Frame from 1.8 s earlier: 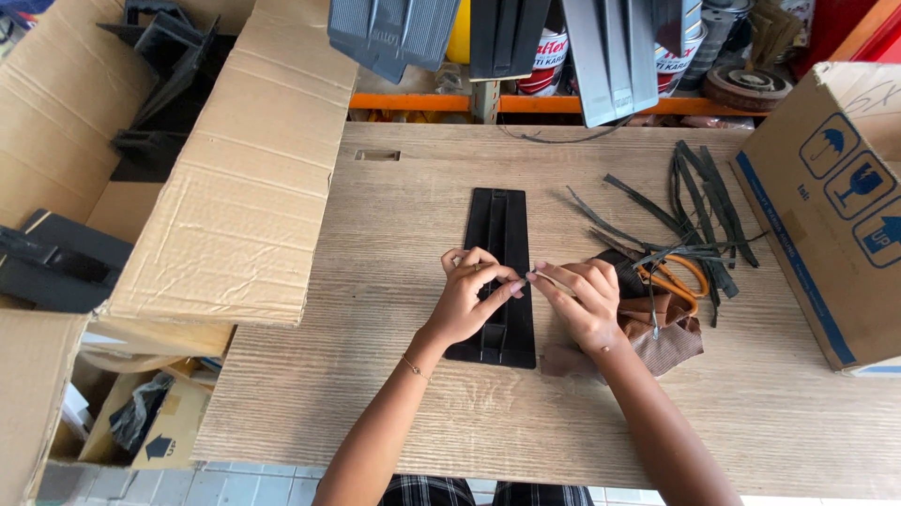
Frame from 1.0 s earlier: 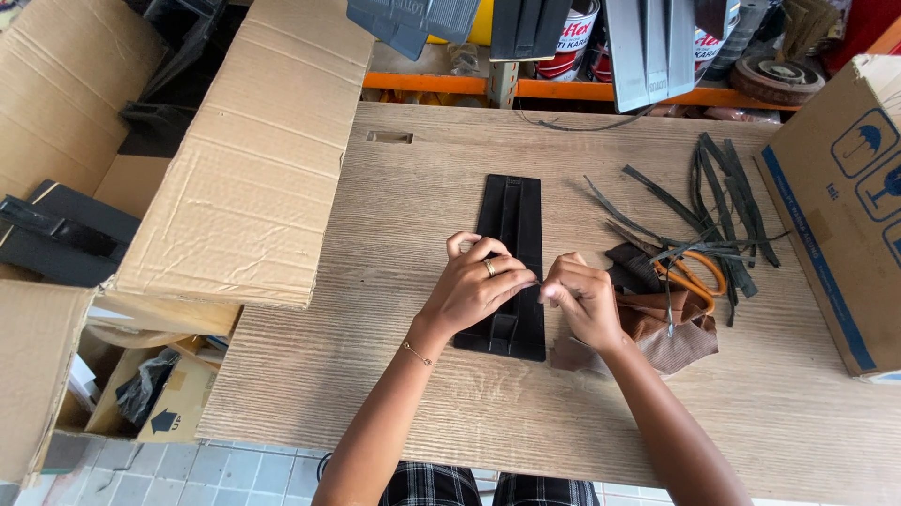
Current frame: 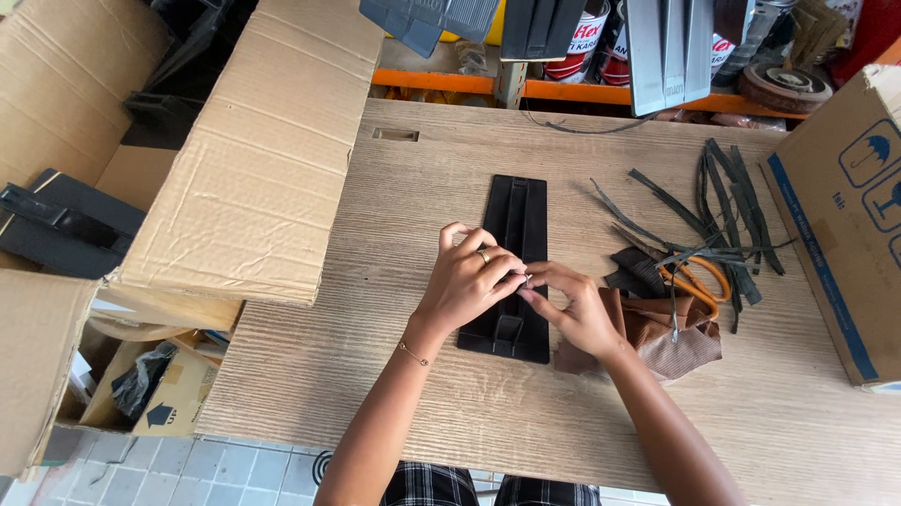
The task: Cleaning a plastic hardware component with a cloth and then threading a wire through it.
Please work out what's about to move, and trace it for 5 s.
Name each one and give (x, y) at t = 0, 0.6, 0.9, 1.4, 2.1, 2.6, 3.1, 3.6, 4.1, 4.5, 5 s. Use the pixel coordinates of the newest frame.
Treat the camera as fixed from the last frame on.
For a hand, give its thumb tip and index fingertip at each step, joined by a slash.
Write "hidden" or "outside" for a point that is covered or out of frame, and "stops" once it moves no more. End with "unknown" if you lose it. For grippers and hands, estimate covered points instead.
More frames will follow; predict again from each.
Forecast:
thin dark tie strip: (525, 280) (540, 288) (538, 287) (530, 286) (532, 277) (533, 274) (528, 280) (529, 287) (534, 296) (537, 290) (534, 279)
left hand: (523, 269)/(517, 273) (532, 282)/(526, 287) (529, 286)/(524, 287) (527, 286)/(516, 280) (522, 279)/(507, 270) (527, 282)/(507, 262) (522, 277)/(513, 271) (528, 281)/(516, 282) (530, 293)/(520, 294) (532, 291)/(516, 289) (528, 280)/(508, 280)
right hand: (524, 293)/(528, 291) (525, 289)/(545, 283) (520, 288)/(521, 292) (534, 290)/(528, 287) (546, 268)/(539, 273) (539, 278)/(547, 262) (532, 284)/(531, 285) (522, 295)/(534, 294) (521, 301)/(526, 306) (540, 291)/(530, 283) (542, 273)/(567, 255)

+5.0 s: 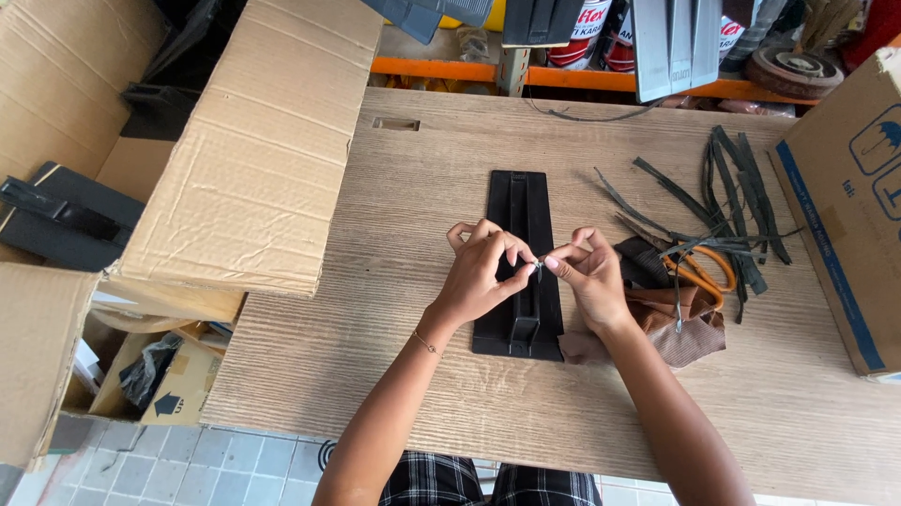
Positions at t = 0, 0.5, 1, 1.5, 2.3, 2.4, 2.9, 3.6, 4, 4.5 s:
right hand: (546, 259)/(572, 241) (539, 266)/(556, 261) (545, 261)/(567, 237) (546, 262)/(599, 246) (550, 261)/(576, 266) (548, 260)/(571, 276) (542, 260)/(565, 259) (543, 266)/(558, 243) (549, 261)/(596, 254) (544, 263)/(593, 253)

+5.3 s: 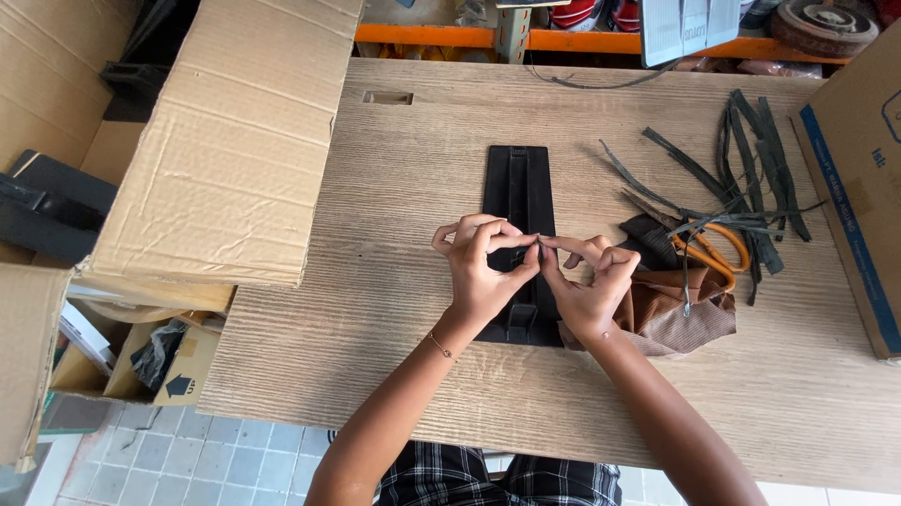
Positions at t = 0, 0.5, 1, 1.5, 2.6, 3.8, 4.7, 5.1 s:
thin dark tie strip: (539, 240) (538, 245) (542, 244) (537, 244) (538, 245) (536, 241) (557, 237) (550, 240)
left hand: (537, 241)/(518, 240) (533, 249)/(508, 239) (537, 249)/(508, 244) (533, 257)/(504, 230) (526, 254)/(505, 229) (529, 246)/(500, 223) (543, 253)/(550, 246) (541, 245)/(543, 243)
right hand: (548, 246)/(564, 260) (543, 244)/(590, 260) (547, 240)/(587, 255) (540, 248)/(592, 242) (545, 246)/(587, 249) (560, 237)/(599, 247) (559, 232)/(574, 206) (557, 246)/(559, 256)

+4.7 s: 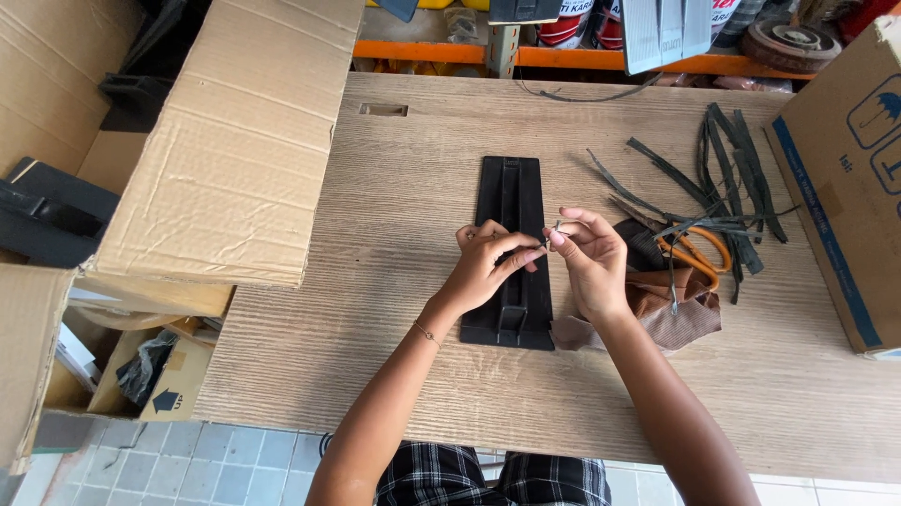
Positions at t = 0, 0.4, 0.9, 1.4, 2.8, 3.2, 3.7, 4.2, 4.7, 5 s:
thin dark tie strip: (549, 239) (542, 241) (543, 254) (549, 260) (539, 263) (524, 266) stops
left hand: (536, 254)/(543, 247) (534, 246)/(536, 244) (540, 261)/(537, 267) (544, 265)/(544, 256) (545, 281)/(537, 271) (522, 260)/(515, 253) (527, 261)/(521, 258) stops
right hand: (551, 234)/(565, 209) (549, 247)/(552, 256) (559, 258)/(548, 253) (555, 250)/(563, 264) (553, 259)/(557, 255) (522, 280)/(525, 279) (508, 269)/(525, 273) (513, 272)/(522, 280) (529, 272)/(522, 273) (530, 264)/(531, 259)

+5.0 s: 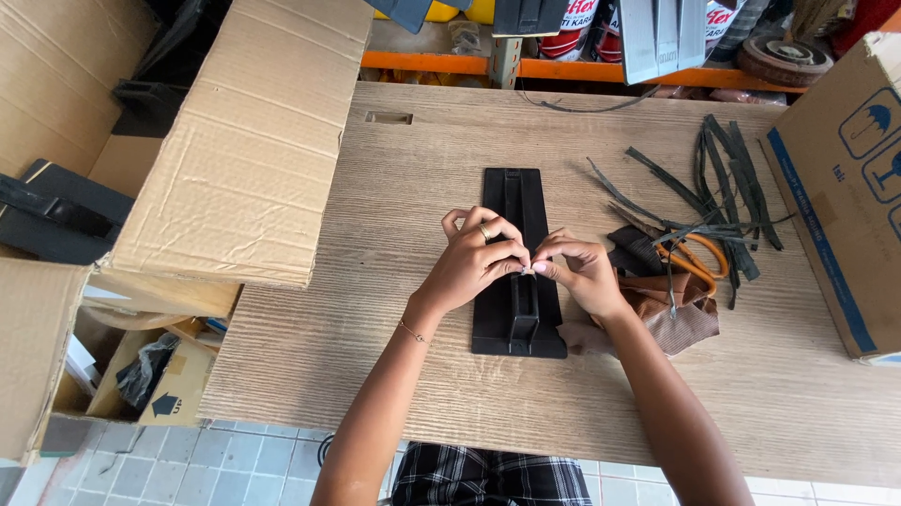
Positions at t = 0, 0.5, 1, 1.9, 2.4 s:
thin dark tie strip: (529, 271) (533, 258) (529, 260) (533, 266) (528, 250)
left hand: (530, 269)/(520, 263) (529, 255)/(526, 250) (524, 256)/(522, 250) (531, 265)/(526, 261) (526, 248)/(517, 240)
right hand: (529, 268)/(531, 263) (540, 251)/(540, 256) (530, 260)/(535, 259) (530, 264)/(552, 244) (540, 250)/(586, 253)

